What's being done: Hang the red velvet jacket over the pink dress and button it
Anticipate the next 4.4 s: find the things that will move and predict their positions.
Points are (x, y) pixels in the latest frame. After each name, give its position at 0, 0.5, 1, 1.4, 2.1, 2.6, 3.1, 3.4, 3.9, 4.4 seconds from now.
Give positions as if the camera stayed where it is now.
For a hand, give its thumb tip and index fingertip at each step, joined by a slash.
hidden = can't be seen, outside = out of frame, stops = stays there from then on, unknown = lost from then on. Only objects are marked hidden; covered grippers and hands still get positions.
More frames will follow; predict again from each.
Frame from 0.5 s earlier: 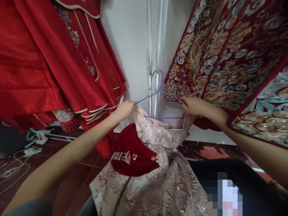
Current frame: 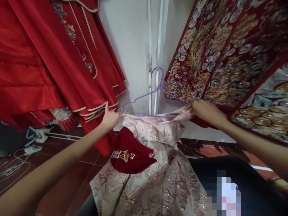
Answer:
pink brocade dress: (155, 173) (155, 178) (156, 177) (155, 179) (157, 180) (156, 176) (156, 172) stops
left hand: (120, 115)/(119, 119) (144, 124)/(142, 123) (163, 129)/(162, 129) (162, 129)/(159, 129) (164, 129)/(162, 130) (160, 118)/(161, 120) (124, 117)/(125, 118) (123, 116)/(125, 117) (123, 116)/(125, 117) (124, 110)/(125, 111)

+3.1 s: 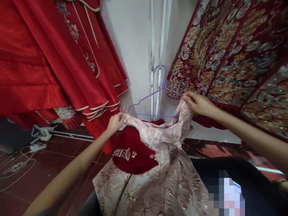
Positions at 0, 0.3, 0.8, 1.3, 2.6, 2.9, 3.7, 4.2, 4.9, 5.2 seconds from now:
red velvet jacket: (133, 153) (133, 153) (133, 153) (133, 153) (122, 114) (131, 108) (145, 104) (158, 107) (156, 113) (158, 114)
pink brocade dress: (158, 171) (158, 172) (158, 173) (158, 172) (158, 165) (148, 166) stops
left hand: (126, 116)/(126, 118) (125, 115)/(126, 116) (125, 115)/(126, 116) (126, 109)/(127, 110) (124, 92)/(125, 91) (133, 93)/(133, 92) (130, 89)/(133, 90) (129, 91)/(131, 91) (121, 101)/(120, 102) (125, 113)/(122, 113)
right hand: (183, 99)/(182, 100) (182, 99)/(182, 101) (183, 99)/(182, 100) (182, 99)/(182, 101) (180, 93)/(176, 105) (172, 114)/(169, 117) unknown

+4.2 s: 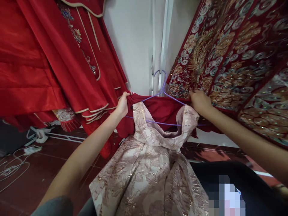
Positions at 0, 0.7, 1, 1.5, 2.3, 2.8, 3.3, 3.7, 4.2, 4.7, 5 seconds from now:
red velvet jacket: (160, 111) (162, 115) (163, 115) (165, 118) (154, 112) (157, 115) (159, 123) stops
left hand: (130, 94)/(132, 93) (121, 103)/(121, 104) (125, 116)/(122, 115) (127, 125)/(125, 125) (107, 104)/(108, 106) (143, 125)/(143, 125) (153, 130)/(150, 131) (156, 128)/(155, 125) (160, 127)/(159, 127) stops
right hand: (191, 102)/(188, 100) (231, 128)/(221, 118) (207, 125)/(206, 117) (162, 127)/(163, 116) (159, 122)/(163, 118) (165, 122)/(167, 118) (161, 127)/(161, 122) (161, 126)/(160, 123) (161, 125)/(161, 121) (162, 125)/(165, 118) (161, 125)/(164, 118)

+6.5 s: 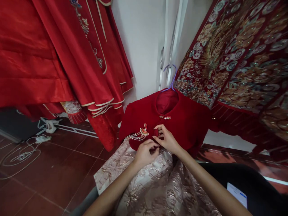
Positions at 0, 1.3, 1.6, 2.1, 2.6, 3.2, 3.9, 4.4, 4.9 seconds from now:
smartphone: (237, 196) (237, 196) (237, 196) (237, 196) (237, 196) (237, 196) (237, 196) (237, 196) (234, 202)
left hand: (158, 148)/(160, 147) (149, 130)/(149, 128) (148, 130)/(148, 127) (152, 143)/(149, 142) (152, 144)/(154, 143) (152, 144)/(146, 142) (154, 146)/(151, 143) (152, 145)/(152, 143) (140, 138)/(139, 138)
right hand: (154, 136)/(155, 130) (152, 129)/(151, 128) (153, 129)/(152, 128) (168, 149)/(166, 143) (164, 141)/(165, 140) (157, 143)/(157, 142) (155, 142)/(157, 143) (156, 142)/(156, 142) (219, 188)/(223, 180)

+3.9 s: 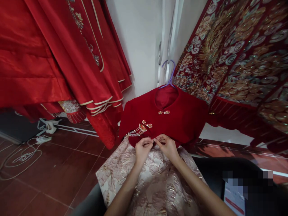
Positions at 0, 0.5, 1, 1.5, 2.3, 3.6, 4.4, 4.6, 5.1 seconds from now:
smartphone: (234, 197) (234, 197) (232, 194) (229, 191) (210, 174) (216, 176) stops
left hand: (154, 143)/(151, 140) (152, 142)/(151, 140) (140, 136)/(139, 136) (143, 138)/(141, 137) (139, 137)/(138, 136) (152, 141)/(153, 139) (154, 142)/(153, 143) (159, 145)/(156, 145) (148, 127)/(148, 127)
right hand: (155, 139)/(157, 140) (156, 139)/(155, 139) (218, 181)/(222, 174) (217, 178)/(225, 174) (206, 158)/(219, 158) (157, 141)/(157, 140) (157, 142)/(156, 140) (160, 144)/(159, 142) (166, 151)/(162, 147)

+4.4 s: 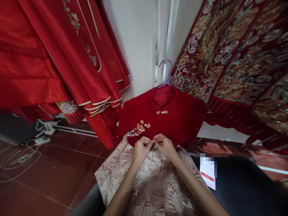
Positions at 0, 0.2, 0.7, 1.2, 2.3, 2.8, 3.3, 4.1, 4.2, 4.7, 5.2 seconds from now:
red velvet jacket: (161, 118) (161, 119) (161, 118) (161, 118) (163, 122) (168, 101) (159, 105) (124, 136) stops
pink brocade dress: (155, 180) (155, 180) (155, 180) (155, 180) (155, 180) (155, 180) (155, 180) (152, 156) (153, 157) (154, 160) (153, 165)
purple wire hanger: (166, 82) (166, 82) (166, 82) (166, 82) (166, 82) (166, 82) (166, 82) (165, 95) (166, 94) (166, 97) (166, 97)
left hand: (152, 141)/(151, 142) (157, 144)/(154, 144) (146, 127)/(146, 126) (148, 122)/(151, 122) (149, 108)/(154, 99) (124, 98)/(126, 96) (133, 122)/(133, 118) (145, 90)/(141, 102) (146, 91)/(143, 101) (136, 103)/(138, 98) (133, 122)/(131, 122)
right hand: (155, 142)/(154, 139) (159, 144)/(157, 142) (164, 150)/(160, 146) (164, 150)/(160, 146) (170, 108)/(180, 91) (203, 85)/(200, 82) (185, 103)/(184, 95) (188, 88)/(189, 89) (186, 89)/(188, 93) (206, 106)/(197, 101) (208, 124)/(204, 112)

